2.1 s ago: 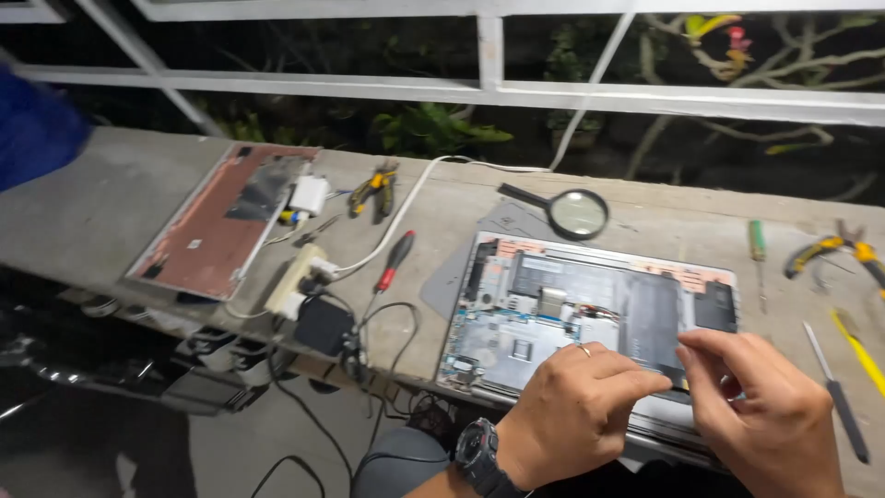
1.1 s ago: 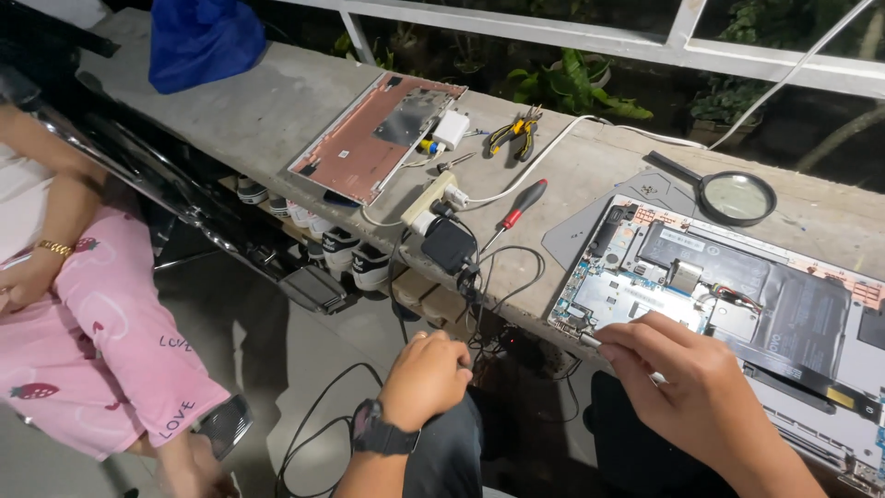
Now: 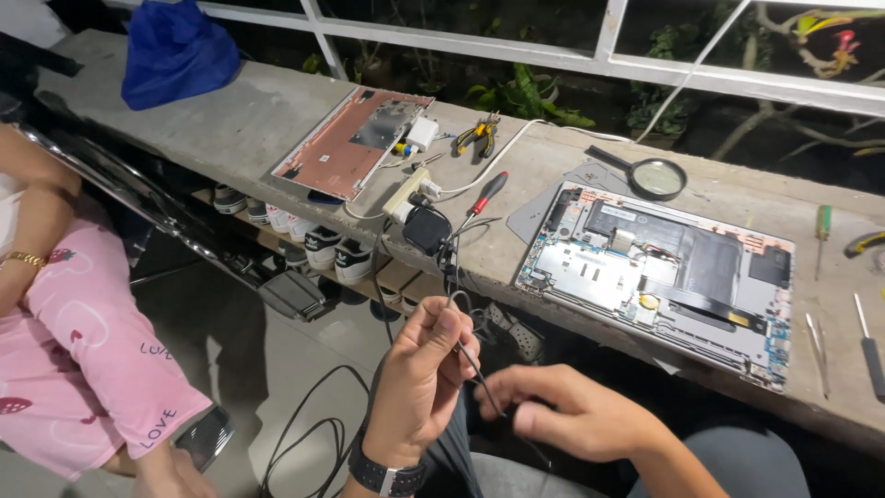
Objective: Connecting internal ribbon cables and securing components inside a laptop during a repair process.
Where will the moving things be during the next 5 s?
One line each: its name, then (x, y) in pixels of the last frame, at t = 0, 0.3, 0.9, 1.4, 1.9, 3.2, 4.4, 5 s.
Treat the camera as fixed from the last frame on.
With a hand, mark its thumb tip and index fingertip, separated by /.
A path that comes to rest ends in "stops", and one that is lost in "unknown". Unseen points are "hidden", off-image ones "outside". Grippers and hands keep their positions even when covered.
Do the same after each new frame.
thin black charger cable: (477, 376) (486, 390) (450, 363) (496, 364) (473, 303) (496, 285) stops
left hand: (454, 312)/(452, 318) (372, 323)/(368, 328) (264, 337)/(270, 349) (412, 348)/(420, 341) (503, 321)/(537, 303) (629, 349)/(630, 345) outside/(635, 488) (727, 399)/(736, 392)
right hand: (517, 417)/(486, 413) (578, 429)/(572, 433) (618, 380)/(616, 382) (580, 376)/(569, 375) (661, 374)/(661, 351) (780, 393)/(766, 377) (786, 378)/(774, 372) (812, 403)/(795, 391)

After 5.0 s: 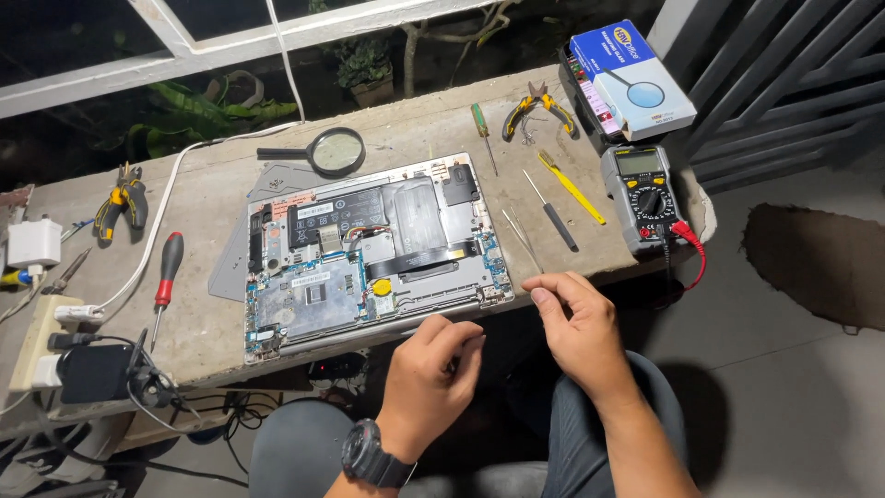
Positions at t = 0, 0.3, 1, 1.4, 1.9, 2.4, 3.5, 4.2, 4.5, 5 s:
black precision screwdriver: (552, 213) (552, 213) (552, 213) (551, 210) (596, 222) (554, 254) (525, 258) (515, 264) (517, 257) (522, 250)
left hand: (477, 342)/(479, 332) (483, 310)/(480, 314) (490, 289)/(480, 290) (490, 287)/(481, 288) (488, 287)/(480, 291) (489, 284)/(480, 289) stops
right hand: (539, 291)/(525, 287) (541, 290)/(528, 286) (551, 283)/(541, 278) (567, 231)/(569, 219) (608, 220)/(612, 199) (578, 233)/(581, 211) (516, 268)/(515, 232) (503, 276)/(494, 251) (507, 276)/(493, 250) (509, 278)/(503, 254)

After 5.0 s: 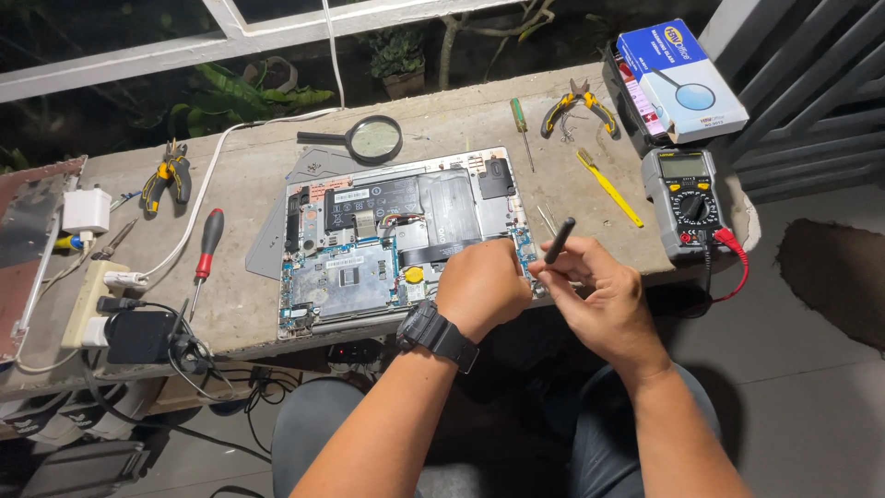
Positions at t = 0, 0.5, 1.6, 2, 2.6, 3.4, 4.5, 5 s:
black precision screwdriver: (556, 248) (566, 256) (637, 231) (595, 227) (584, 213) stops
metal tweezers: (545, 219) (545, 219) (545, 219) (545, 219) (575, 240) (594, 270) (609, 220) (597, 166)
left hand: (524, 278)/(513, 281) (518, 280)/(513, 283) (518, 283)/(512, 286) (517, 285)/(515, 284) (523, 288)/(518, 293) (508, 284)/(517, 276) (506, 286)/(511, 285) (513, 293)/(514, 293)
right hand: (541, 275)/(537, 251) (537, 279)/(537, 250) (606, 240)/(611, 224) (596, 249)/(601, 226) (612, 245)/(598, 222) (571, 277)/(577, 263) (587, 231)/(591, 221) (590, 183)/(585, 175)

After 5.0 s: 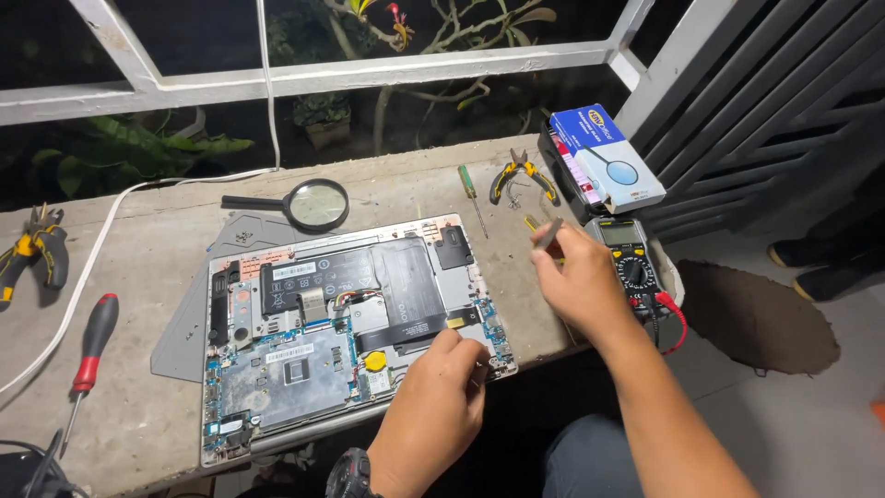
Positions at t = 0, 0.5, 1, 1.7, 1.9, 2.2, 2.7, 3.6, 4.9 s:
black precision screwdriver: (547, 288) (547, 288) (569, 309) (517, 334) (523, 348) (509, 343) (516, 335) (522, 332) (511, 342)
metal tweezers: (546, 237) (543, 303) (538, 290) stops
left hand: (481, 372)/(481, 372) (454, 378)/(459, 366) (478, 391)/(478, 398) (474, 398)/(488, 388) (480, 395)/(493, 383) (478, 399)/(497, 374) (475, 386)/(480, 362) (483, 422)/(491, 370) (500, 369)/(540, 398)
right hand: (541, 253)/(535, 244) (557, 309)/(564, 292) (543, 341)/(621, 260) (506, 359)/(535, 298) (518, 357)/(534, 337) (516, 344)/(507, 329) (522, 346)/(517, 303) (508, 360)/(553, 288) (503, 357)/(515, 331)

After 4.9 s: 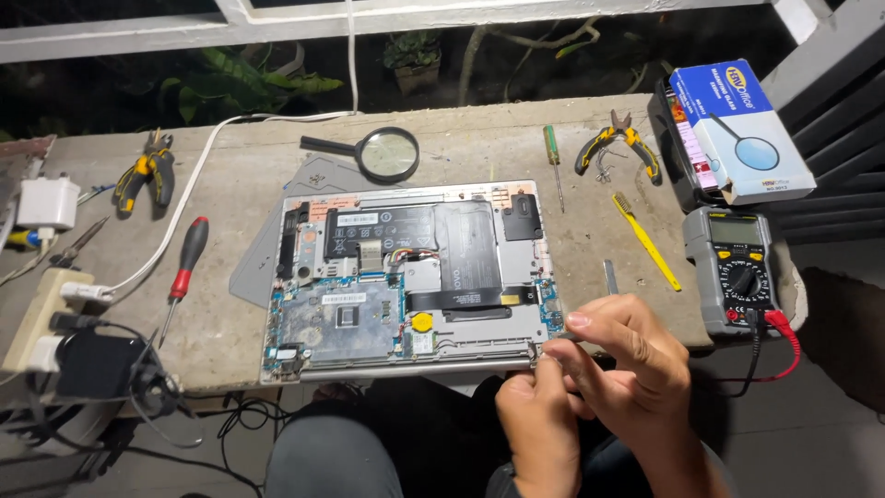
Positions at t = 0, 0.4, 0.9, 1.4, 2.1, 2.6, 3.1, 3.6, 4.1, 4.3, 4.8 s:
open silver laptop: (412, 284) (412, 284) (412, 284) (412, 284) (412, 284) (412, 284) (412, 284) (412, 284) (412, 284) (413, 286) (402, 310)
black precision screwdriver: (567, 333) (572, 330) (566, 327) (584, 329) (575, 328) (578, 325) (572, 334) (581, 318) (655, 304) (626, 335) (558, 405)
left hand: (552, 355)/(591, 395) (553, 359)/(584, 388) (554, 360)/(581, 389) (551, 359)/(583, 387) (550, 358)/(570, 391) (552, 350)/(583, 385) (556, 352)/(587, 388) (557, 349)/(579, 389) (531, 351)/(559, 377) (527, 357)/(550, 389) (502, 410)/(512, 409)
right hand: (555, 348)/(574, 325) (571, 343)/(580, 327) (572, 335)/(562, 303) (570, 336)/(579, 308) (580, 341)/(574, 296) (591, 334)/(584, 296) (589, 336)/(580, 304) (580, 335)/(595, 271) (635, 315)/(628, 297) (578, 356)/(570, 334) (535, 413)/(539, 374)

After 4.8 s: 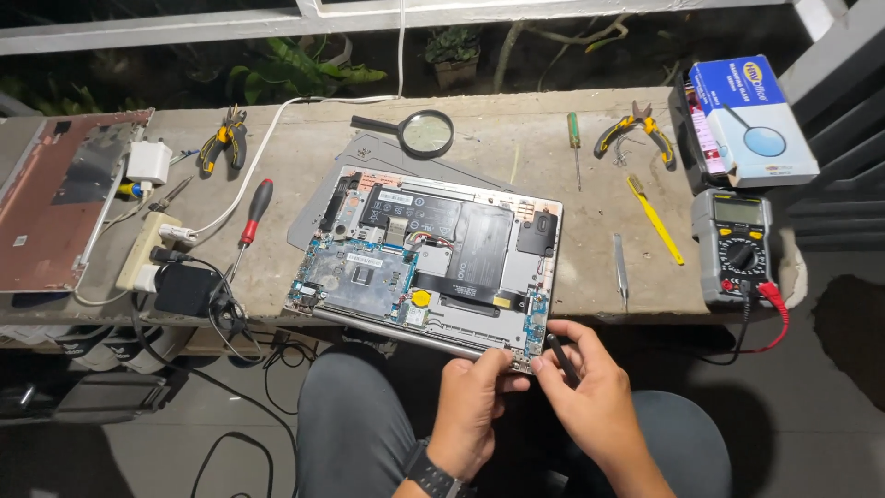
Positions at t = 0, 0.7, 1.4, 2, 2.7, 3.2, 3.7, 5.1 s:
black precision screwdriver: (560, 357) (585, 324) (551, 326) (531, 336) (531, 328) (548, 325) (555, 327) (555, 323)
left hand: (509, 353)/(518, 355) (514, 352)/(518, 334) (515, 353)/(521, 335) (514, 351)/(516, 326) (523, 341)/(519, 327) (520, 354)/(522, 341) (527, 373)/(523, 348) (535, 387)/(535, 367)
right hand: (538, 362)/(546, 330) (566, 336)/(602, 281) (536, 343)/(561, 297) (525, 351)/(526, 318) (535, 336)/(528, 315) (536, 337)/(553, 304) (551, 338)/(567, 296) (545, 335)/(568, 283)

